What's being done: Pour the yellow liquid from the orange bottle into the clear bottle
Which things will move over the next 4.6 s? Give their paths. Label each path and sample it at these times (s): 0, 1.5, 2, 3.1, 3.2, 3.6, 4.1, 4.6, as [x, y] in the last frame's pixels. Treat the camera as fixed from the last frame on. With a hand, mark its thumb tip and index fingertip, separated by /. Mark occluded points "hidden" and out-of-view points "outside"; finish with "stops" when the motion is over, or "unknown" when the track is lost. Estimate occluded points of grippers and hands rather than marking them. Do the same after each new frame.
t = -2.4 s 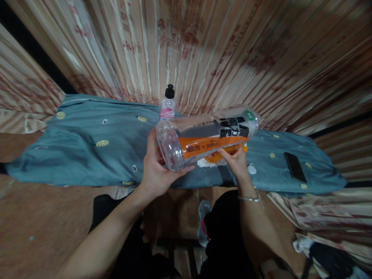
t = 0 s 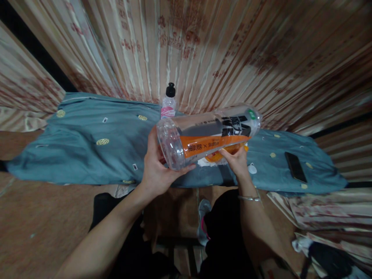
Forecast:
large clear bottle with orange and black label: [208, 136] [208, 135] [209, 135] [209, 138] [209, 137] [209, 140] [204, 140] [201, 140]
left hand: [198, 170]/[166, 123] [197, 169]/[165, 124] [198, 170]/[165, 123] [195, 166]/[164, 124] [194, 166]/[164, 125] [193, 167]/[165, 130] [191, 166]/[164, 133] [193, 167]/[164, 136]
right hand: [217, 147]/[225, 141] [217, 147]/[225, 141] [217, 147]/[224, 141] [216, 147]/[223, 141] [216, 148]/[224, 141] [215, 150]/[226, 140] [219, 149]/[232, 132] [217, 149]/[227, 136]

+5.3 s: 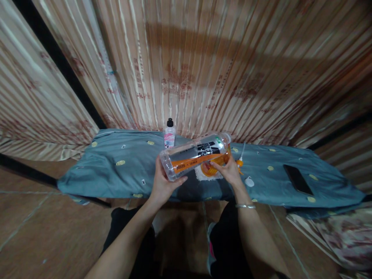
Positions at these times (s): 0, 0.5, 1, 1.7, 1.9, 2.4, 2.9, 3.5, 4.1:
large clear bottle with orange and black label: [195, 156] [193, 159] [192, 160] [191, 161] stops
left hand: [188, 177]/[166, 153] [185, 176]/[166, 159] [186, 175]/[169, 161] [185, 175]/[170, 162] [185, 176]/[169, 161] [183, 175]/[165, 158] stops

